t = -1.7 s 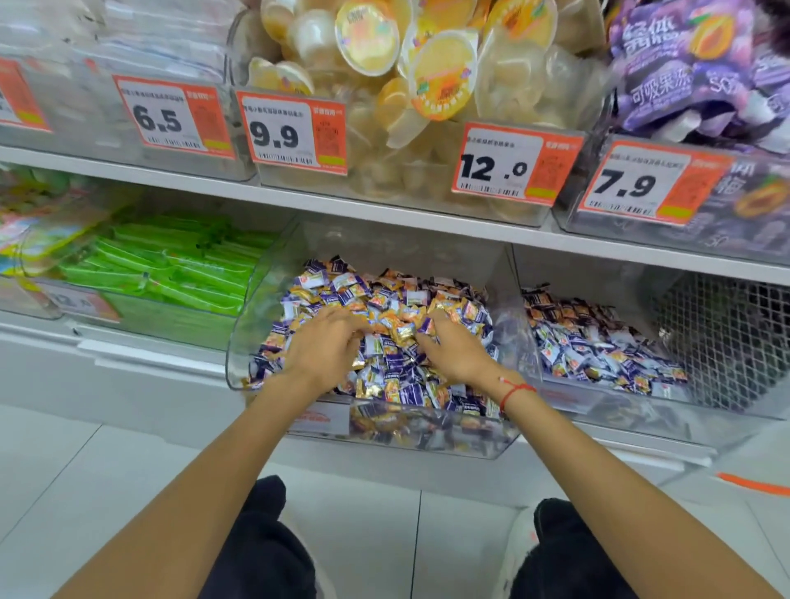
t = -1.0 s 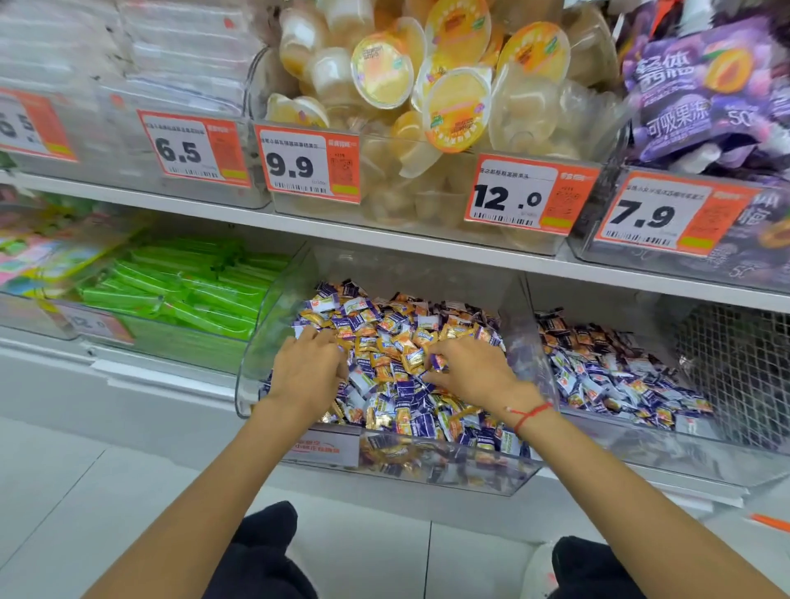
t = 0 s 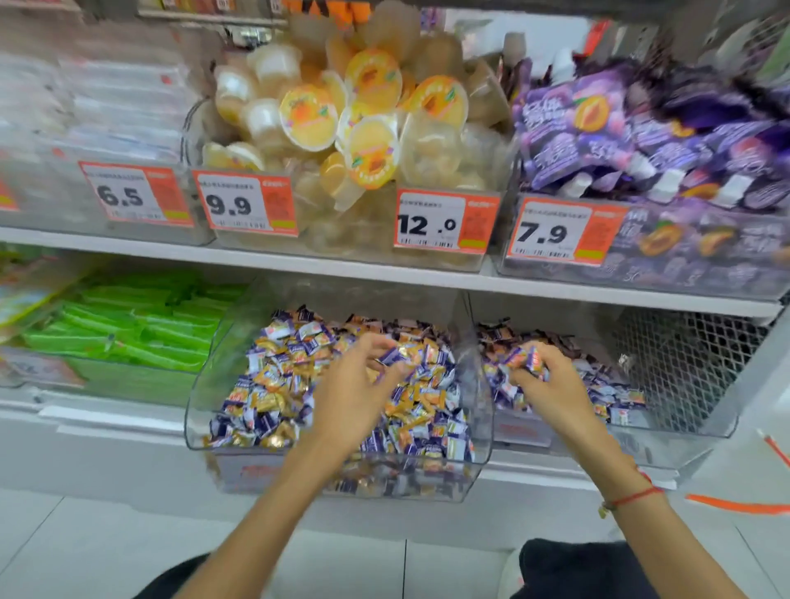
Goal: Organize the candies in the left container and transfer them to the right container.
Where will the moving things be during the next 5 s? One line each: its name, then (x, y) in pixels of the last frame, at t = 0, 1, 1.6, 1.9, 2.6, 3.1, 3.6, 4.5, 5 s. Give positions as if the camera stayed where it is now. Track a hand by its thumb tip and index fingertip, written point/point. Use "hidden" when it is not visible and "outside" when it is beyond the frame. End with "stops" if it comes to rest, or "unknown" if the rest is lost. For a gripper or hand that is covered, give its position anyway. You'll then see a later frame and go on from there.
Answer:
bunch of purple wrapped candies: hidden hidden hidden hidden hidden (376, 340) (380, 336) (326, 346) (356, 366)
left hand: (409, 361)/(399, 344) (332, 380)/(332, 346) (328, 408)/(331, 384) (323, 392)/(326, 383) (308, 386)/(315, 368) (336, 356)/(339, 331) (317, 381)/(317, 363) (293, 356)/(284, 335) (308, 361)/(302, 340)
right hand: (508, 370)/(508, 372) (384, 353)/(369, 350) (377, 396)/(368, 381) (388, 381)/(381, 366) (348, 394)/(342, 386) (372, 345)/(369, 322) (367, 337)/(373, 331) (323, 352)/(316, 332) (353, 373)/(352, 359)

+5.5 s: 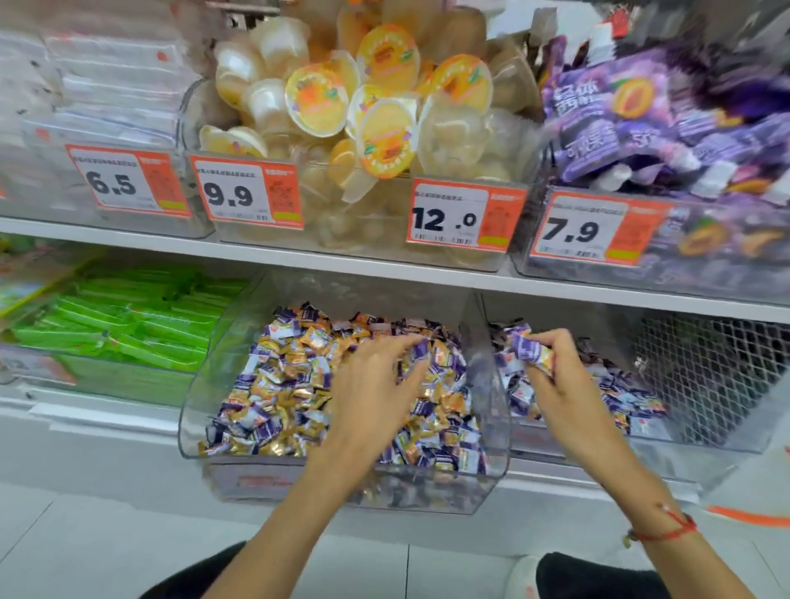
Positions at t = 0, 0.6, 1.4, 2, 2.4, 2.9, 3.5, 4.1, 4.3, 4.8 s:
bunch of purple and white wrapped candies: hidden hidden hidden hidden hidden (380, 376) (463, 363) hidden hidden hidden
purple wrapped candy: hidden hidden hidden hidden hidden (329, 358) (374, 413) (354, 406) (341, 399) (320, 381)
left hand: (426, 354)/(422, 327) (465, 345)/(471, 322) (341, 391)/(342, 377) (318, 354)/(324, 326) (332, 376)/(321, 365) (327, 355)/(332, 344) (381, 427)/(380, 408) (371, 409)/(365, 403) (359, 397)/(350, 393) (330, 373)/(328, 370)
right hand: (520, 360)/(522, 349) (529, 358)/(523, 342) (407, 380)/(397, 371) (369, 366)/(371, 363) (341, 389)/(342, 373) (367, 371)/(373, 370) (452, 364)/(459, 366) (473, 378)/(458, 365) (392, 446)/(380, 424) (383, 396)/(395, 402)

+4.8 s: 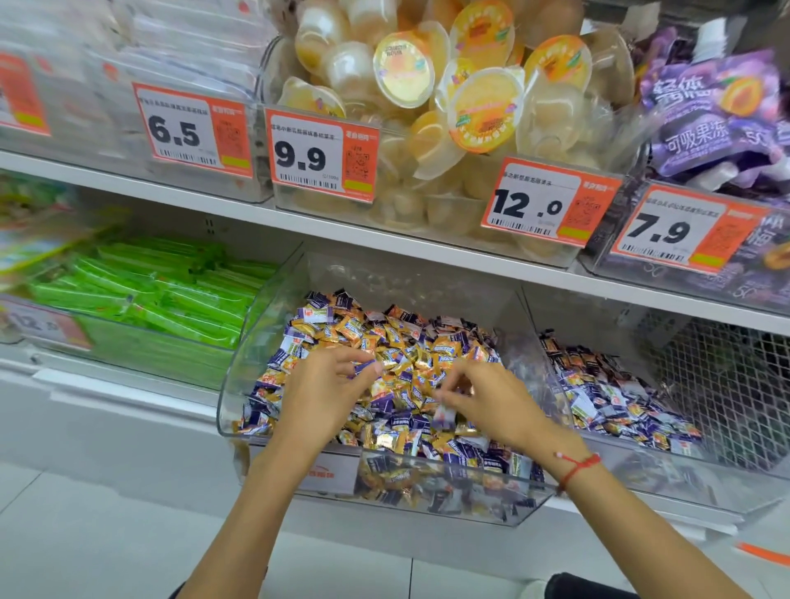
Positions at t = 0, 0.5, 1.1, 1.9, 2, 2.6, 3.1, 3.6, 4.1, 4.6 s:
bunch of purple and white wrapped candies: (444, 414) (421, 383) (438, 377) (460, 370) (481, 358) (586, 355) hidden hidden hidden hidden
purple wrapped candy: hidden hidden (376, 403) (414, 354) (419, 357) (441, 358) (593, 350) hidden hidden hidden
left hand: (381, 359)/(374, 357) (409, 345)/(417, 347) (383, 399)/(380, 383) (421, 361)/(407, 350) (427, 362)/(412, 351) (451, 368)/(433, 352) (594, 354)/(589, 339) (401, 377)/(408, 357) (333, 368)/(329, 343) (344, 385)/(347, 361)
right hand: (429, 390)/(441, 398) (411, 358)/(425, 387) (381, 431)/(427, 426) (452, 350)/(448, 342) (465, 335)/(461, 332) (566, 353)/(558, 337) (629, 423)/(615, 406) (610, 401)/(594, 391) (409, 335)/(417, 315) (389, 391)/(367, 373)

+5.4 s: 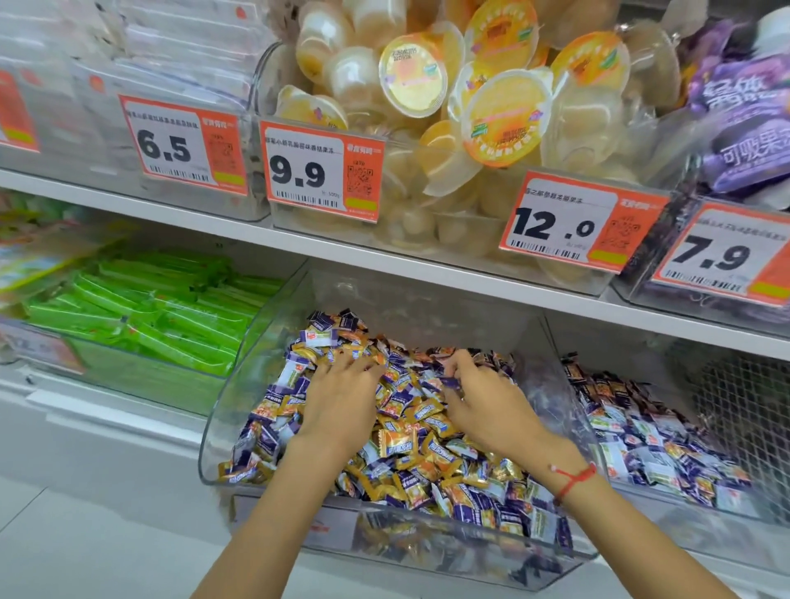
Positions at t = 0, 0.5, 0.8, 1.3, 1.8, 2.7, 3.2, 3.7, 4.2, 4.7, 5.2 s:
bunch of purple wrapped candies: (452, 380) (397, 388) (429, 368) (402, 355) (440, 391) (510, 428) hidden hidden hidden hidden hidden
left hand: (368, 381)/(385, 351) (365, 372)/(360, 364) (352, 360)/(352, 327) (353, 360)/(353, 340) (356, 360)/(357, 341) (371, 408)/(393, 375) (398, 424)/(392, 382) (648, 423)/(647, 380) (367, 437)/(358, 410) (373, 430)/(366, 413) (359, 416)/(369, 394)
right hand: (444, 380)/(446, 372) (383, 405)/(383, 378) (407, 370)/(421, 353) (378, 373)/(393, 337) (406, 391)/(432, 410) (481, 431)/(492, 431) (571, 440)/(577, 397) (645, 482)/(626, 462) (616, 432)/(589, 415) (435, 387)/(444, 383) (403, 481)/(369, 450)

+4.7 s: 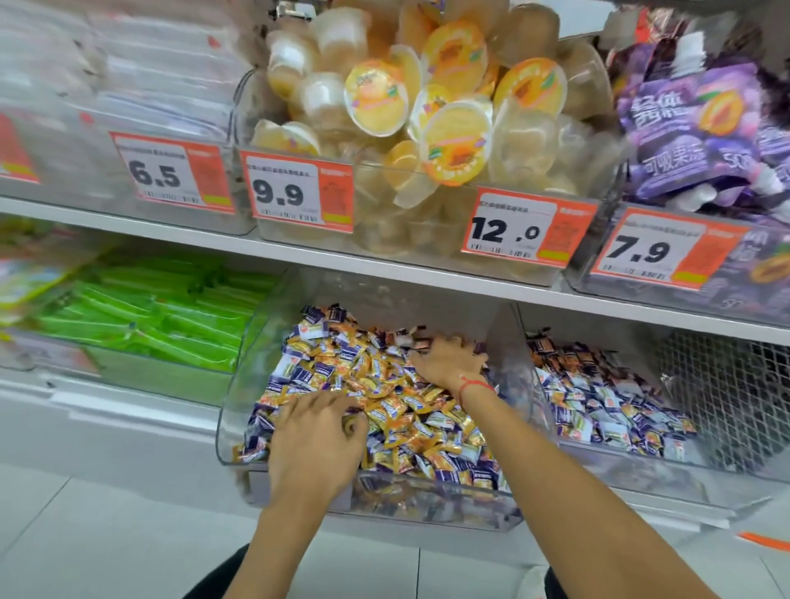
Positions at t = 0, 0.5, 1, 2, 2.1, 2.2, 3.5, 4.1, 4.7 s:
bunch of purple and white wrapped candies: hidden hidden hidden (442, 369) (440, 390) (446, 389) (559, 372) hidden hidden
left hand: (363, 411)/(357, 396) (350, 400)/(359, 380) (387, 416)/(388, 388) (395, 438)/(393, 407) (389, 425)/(385, 396) (375, 407)/(368, 382) (463, 419)/(455, 387) (554, 369)/(554, 338) (369, 398)/(364, 376)
right hand: (420, 367)/(429, 363) (390, 451)/(360, 428) (399, 412)/(393, 391) (437, 381)/(431, 369) (445, 401)/(421, 387) (431, 416)/(408, 395) (533, 375)/(546, 366) (568, 405)/(557, 366) (456, 352)/(463, 342)

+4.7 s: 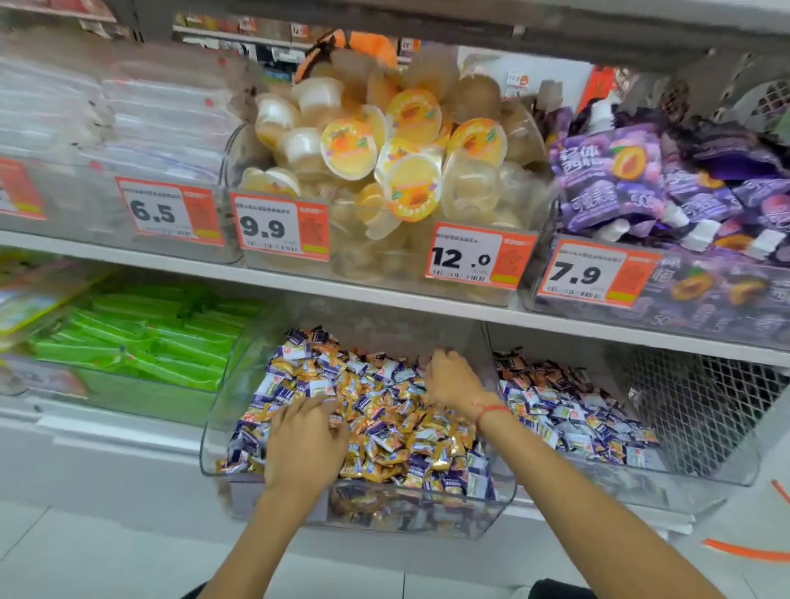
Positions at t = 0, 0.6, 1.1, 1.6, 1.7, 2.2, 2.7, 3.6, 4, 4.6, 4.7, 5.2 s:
white and purple wrapped candy: hidden hidden hidden hidden hidden hidden (365, 417) (336, 442) (365, 417) hidden hidden hidden
bunch of white and purple wrapped candies: hidden hidden hidden hidden hidden hidden (431, 421) (413, 398) (549, 376) hidden hidden hidden
left hand: (347, 412)/(343, 391) (333, 397)/(330, 374) (341, 409)/(347, 395) (378, 392)/(386, 365) (382, 401)/(391, 384) (396, 434)/(398, 402) (367, 417)/(365, 397) (355, 450)/(357, 420) (387, 418)/(371, 400) (546, 404)/(552, 357) (489, 399)/(499, 364) (338, 424)/(338, 401)
right hand: (430, 368)/(437, 358) (375, 413)/(361, 391) (389, 385)/(382, 360) (396, 406)/(393, 395) (406, 405)/(401, 386) (418, 450)/(395, 404) (419, 424)/(405, 414) (399, 406)/(404, 393) (532, 369)/(527, 360) (562, 448)/(552, 422) (574, 445)/(561, 423) (404, 416)/(375, 398)

